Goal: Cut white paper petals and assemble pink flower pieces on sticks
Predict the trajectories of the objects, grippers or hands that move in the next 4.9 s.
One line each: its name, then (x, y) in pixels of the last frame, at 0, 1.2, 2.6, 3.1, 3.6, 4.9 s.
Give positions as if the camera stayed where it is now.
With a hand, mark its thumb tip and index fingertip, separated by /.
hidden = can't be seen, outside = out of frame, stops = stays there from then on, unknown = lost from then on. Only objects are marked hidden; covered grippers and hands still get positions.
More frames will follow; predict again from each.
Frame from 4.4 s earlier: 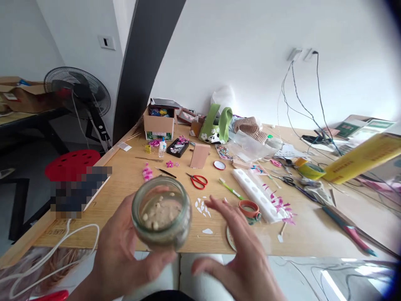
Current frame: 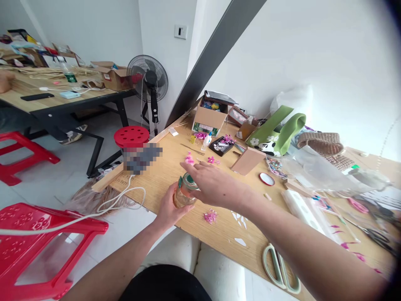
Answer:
glass jar of tea: hidden hidden hidden (184, 198) (182, 189) (168, 134)
orange and green jar lid: (189, 182) (187, 181) (190, 183) (190, 185) (190, 175) (167, 121)
right hand: (187, 190)/(183, 167) (184, 185)/(186, 166) (197, 195)/(190, 182) (196, 196)/(189, 182) (192, 186)/(188, 171) (162, 126)/(171, 121)

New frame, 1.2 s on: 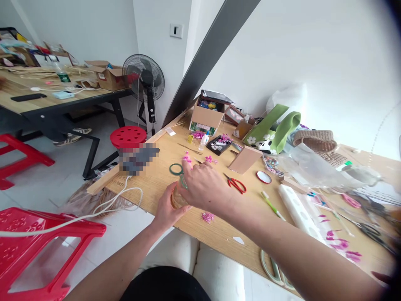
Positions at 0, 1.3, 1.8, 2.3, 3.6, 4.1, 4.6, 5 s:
glass jar of tea: hidden hidden (182, 198) (180, 189) (166, 134) stops
orange and green jar lid: (185, 181) (188, 183) (188, 185) (187, 175) (165, 121) stops
right hand: (181, 185)/(183, 166) (195, 195)/(188, 182) (194, 196)/(186, 182) (190, 186)/(186, 171) (159, 126)/(168, 121) (192, 108)/(193, 103) (321, 249)/(332, 247) (268, 292)/(272, 283)

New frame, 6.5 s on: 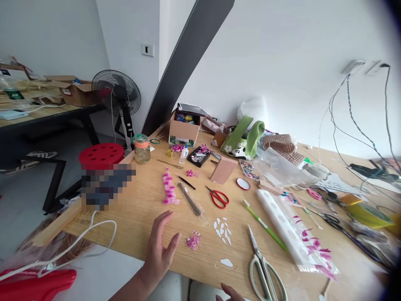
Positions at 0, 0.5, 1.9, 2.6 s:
thin looped hairpin stick: (170, 164) (170, 164) (170, 164) (213, 189)
left hand: (175, 232)/(172, 214) (168, 226)/(164, 209) (161, 222)/(158, 207) (219, 189)/(222, 185)

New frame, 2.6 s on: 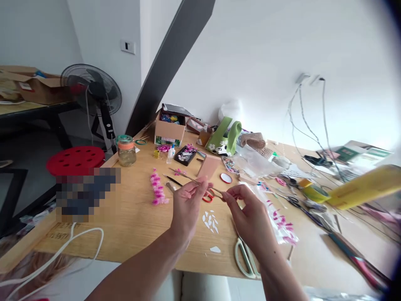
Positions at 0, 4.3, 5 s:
thin looped hairpin stick: (200, 184) (199, 234) (199, 238)
left hand: (207, 181)/(209, 179) (210, 235)/(213, 242) (211, 246)/(209, 234)

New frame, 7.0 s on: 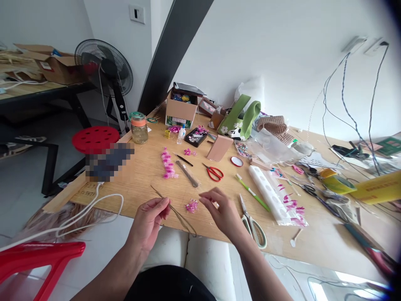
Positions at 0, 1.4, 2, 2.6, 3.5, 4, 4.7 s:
thin looped hairpin stick: (174, 211) (192, 220) (192, 225) (189, 220) (192, 225) (195, 229) (196, 232)
left hand: (170, 201)/(169, 203) (191, 211)/(192, 218) (191, 213)/(190, 220) (189, 207)/(183, 216) (193, 207)/(188, 216) (198, 213)/(193, 220) (200, 215)/(195, 222)
right hand: (201, 199)/(197, 200) (199, 219)/(200, 227) (203, 227)/(200, 233) (203, 230)/(203, 237) (207, 244)/(207, 243) (206, 251)/(206, 247) (207, 245)/(206, 242)

